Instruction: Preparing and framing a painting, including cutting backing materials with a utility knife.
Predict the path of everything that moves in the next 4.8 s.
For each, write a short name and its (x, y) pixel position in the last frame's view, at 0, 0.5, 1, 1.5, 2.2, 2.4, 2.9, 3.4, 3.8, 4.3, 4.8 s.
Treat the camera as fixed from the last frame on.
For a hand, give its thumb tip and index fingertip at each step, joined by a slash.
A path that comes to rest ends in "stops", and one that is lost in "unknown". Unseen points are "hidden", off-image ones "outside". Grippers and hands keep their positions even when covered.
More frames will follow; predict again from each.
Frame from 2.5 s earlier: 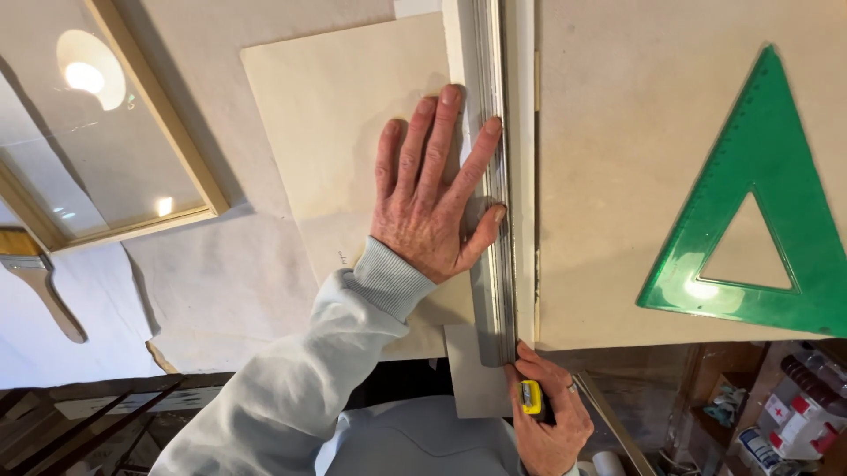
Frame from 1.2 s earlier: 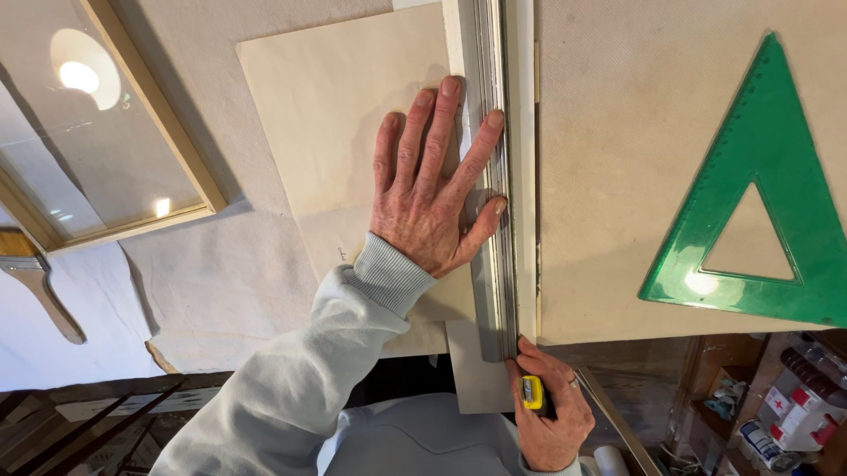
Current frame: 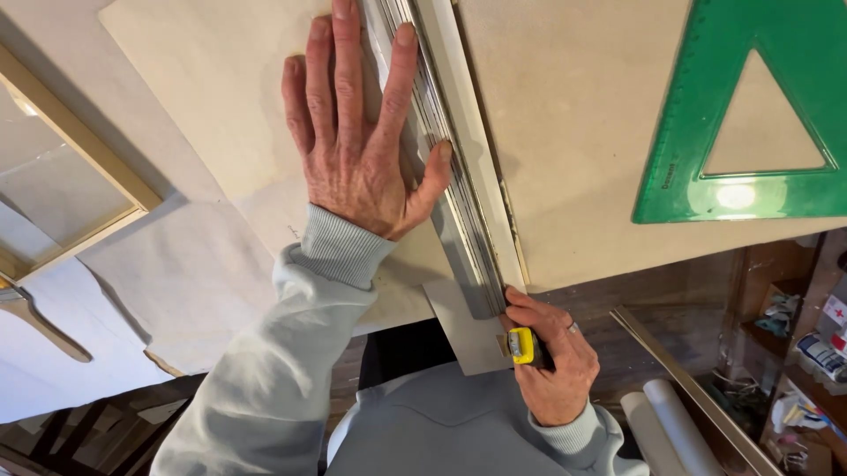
long metal ruler: (421, 99) (422, 105) (422, 104) (421, 102) (418, 93) (416, 92) (415, 94) (421, 96) (420, 100) (424, 103) (434, 129)
left hand: (455, 133)/(408, 35) (455, 132)/(409, 32) (453, 131)/(406, 32) (449, 133)/(407, 28) (454, 132)/(408, 28) (451, 135)/(407, 29) (443, 134)/(406, 30) (449, 133)/(409, 31) (455, 134)/(410, 33) (457, 136)/(413, 36) (467, 229)/(395, 144)
right hand: (508, 333)/(511, 313) (503, 328)/(509, 316) (501, 328)/(508, 320) (501, 334)/(508, 319) (507, 334)/(510, 320) (501, 331)/(507, 319) (494, 328)/(504, 319) (496, 330)/(506, 319) (507, 346)/(510, 323) (503, 340)/(514, 325) (509, 347)/(532, 323)

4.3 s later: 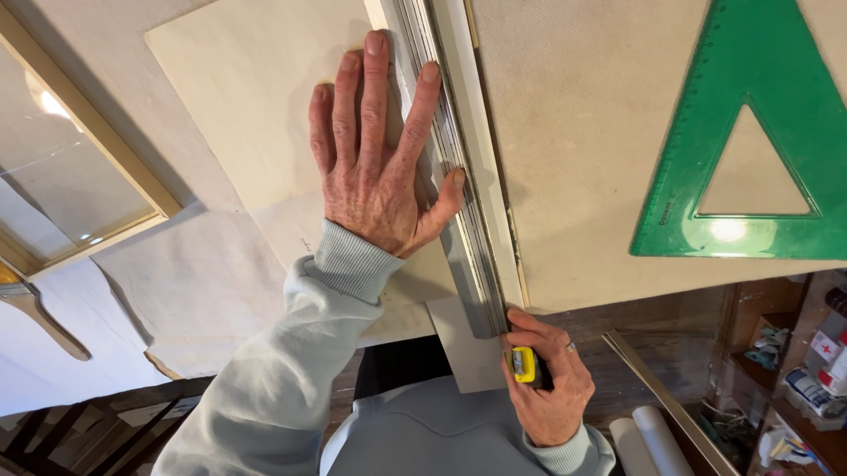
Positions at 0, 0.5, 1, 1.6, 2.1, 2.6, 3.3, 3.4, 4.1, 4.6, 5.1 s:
long metal ruler: (439, 128) (447, 150) (456, 197) (646, 157) (652, 170) (638, 167) stops
yellow and black utility knife: (527, 366) (527, 360) (570, 376) (720, 362) (655, 370) (463, 215) (710, 382) (732, 406) outside outside (661, 422)
cream backing sheet: (307, 159) (307, 159) (307, 159) (307, 159) (355, 162) (344, 191) (527, 305) (556, 325) (814, 374) (704, 298) (394, 354)
colorful street scene painting: hidden hidden hidden hidden hidden hidden (358, 176) (364, 169) (276, 224) (342, 210) (254, 157)
left hand: (467, 159)/(433, 69) (473, 244)/(414, 163) (470, 282)/(446, 229) (649, 321)/(616, 230) (284, 238)/(228, 210) (292, 232)/(244, 203) (306, 106)/outside (324, 105)/outside (116, 342)/(108, 306) (377, 347)/(358, 326) (303, 387)/(261, 319)
right hand: (500, 353)/(512, 339) (506, 360)/(529, 338) (524, 393)/(538, 380) (645, 350)/(680, 354) (591, 352)/(619, 345) (421, 238)/(446, 215) (636, 383)/(667, 363) (654, 406)/(690, 384) outside (793, 436)/(806, 379) (548, 444)/(596, 403)

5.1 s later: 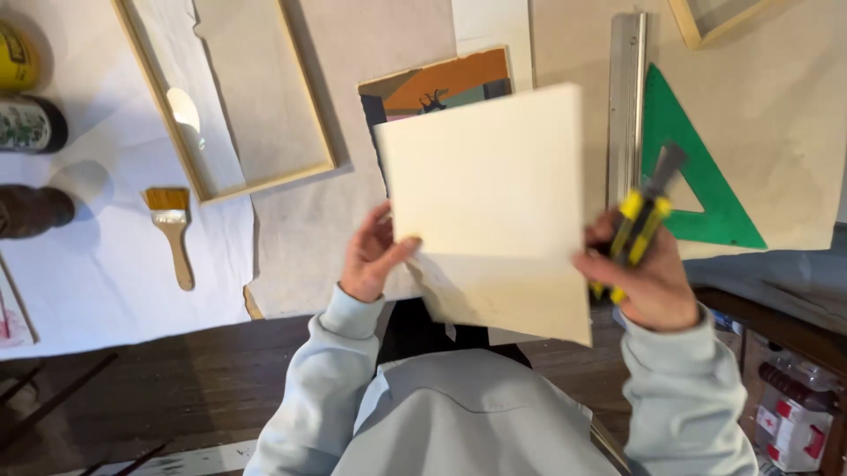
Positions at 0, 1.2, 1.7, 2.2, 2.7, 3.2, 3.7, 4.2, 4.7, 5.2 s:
long metal ruler: (626, 139) (626, 139) (626, 139) (626, 139) (626, 139) (609, 133) (603, 149) (511, 136) (499, 123) (492, 109)
yellow and black utility knife: (638, 225) (542, 166) (625, 240) (538, 241) (529, 232) (644, 288) (622, 309) (555, 296) (547, 279) (533, 272)
cream backing sheet: (490, 212) (444, 130) (436, 124) (427, 112) stops
left hand: (418, 246)/(400, 200) (400, 166)/(362, 132) (480, 190)/(482, 131) (486, 186)/(479, 125) (487, 180)/(479, 124) (474, 150)/(476, 124) (473, 138)/(487, 100) (470, 137)/(481, 95) (501, 127)/(491, 74) (499, 129)/(488, 75)
right hand: (579, 257)/(604, 231) (514, 175)/(524, 157) (588, 233)/(607, 230) (508, 235)/(533, 229) (504, 232)/(529, 222) (609, 280)/(631, 280) (596, 307)/(609, 287) (528, 293)/(543, 274) (514, 282)/(526, 266) (510, 270)/(522, 251)

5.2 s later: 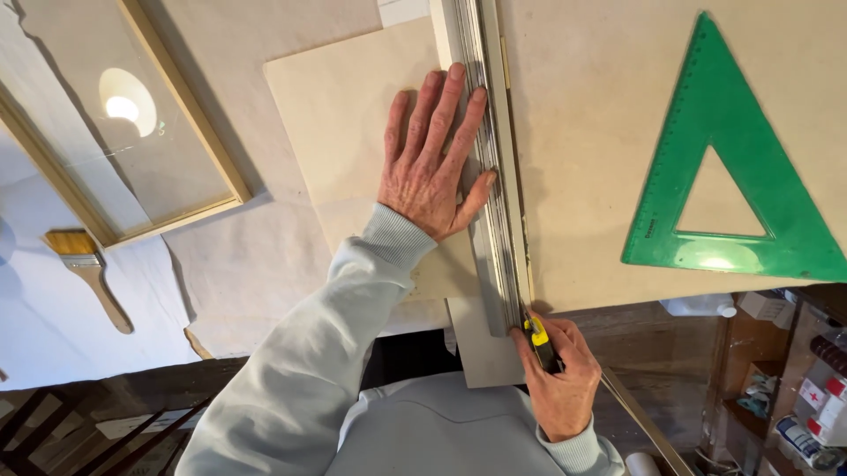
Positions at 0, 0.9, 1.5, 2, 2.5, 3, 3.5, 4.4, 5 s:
long metal ruler: (484, 159) (484, 152) (488, 149) (488, 148) (495, 141) stops
left hand: (500, 168)/(482, 92) (500, 166)/(479, 84) (500, 158)/(485, 81) (502, 156)/(487, 81) (502, 150)/(485, 75) (505, 144)/(486, 70) stops
right hand: (513, 338)/(530, 314) (512, 331)/(527, 306) (514, 325)/(528, 301) (513, 324)/(527, 300) (516, 321)/(531, 298) (518, 323)/(533, 297) stops

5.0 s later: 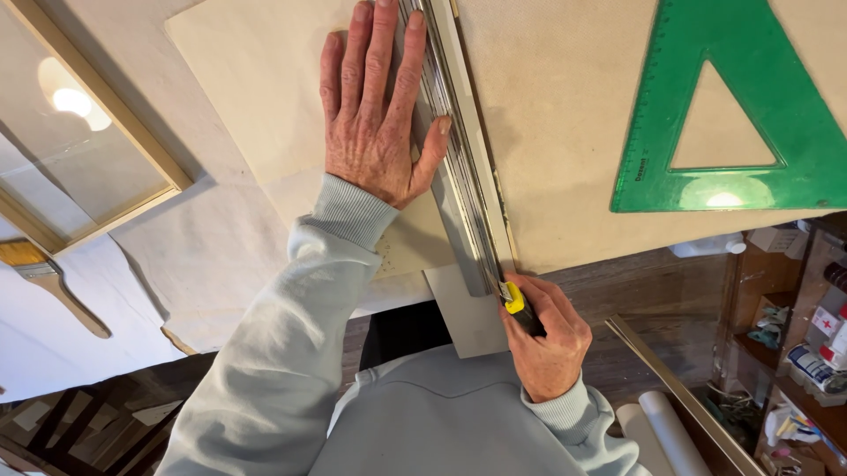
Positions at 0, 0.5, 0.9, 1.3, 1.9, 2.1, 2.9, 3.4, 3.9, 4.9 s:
yellow and black utility knife: (519, 305) (526, 326) (516, 310) stops
left hand: (457, 111)/(417, 20) (463, 138)/(406, 22) (460, 119)/(415, 16) (460, 109)/(414, 16) (460, 108)/(421, 20) (460, 107)/(424, 20) (458, 107)/(423, 20) (454, 113)/(423, 25) (452, 116)/(414, 23) (436, 97)/(399, 8)

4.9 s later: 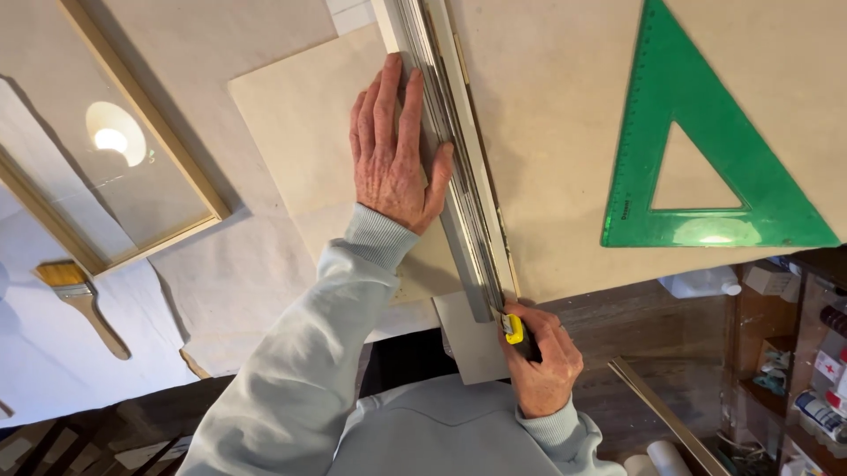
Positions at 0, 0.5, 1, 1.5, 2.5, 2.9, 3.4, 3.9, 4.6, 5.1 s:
left hand: (449, 144)/(420, 73) (446, 134)/(410, 72) (452, 130)/(429, 71) (452, 128)/(431, 74) (454, 123)/(430, 68) (454, 121)/(431, 67) (455, 124)/(433, 68) (456, 124)/(434, 68) (448, 128)/(428, 68) (470, 193)/(436, 69)

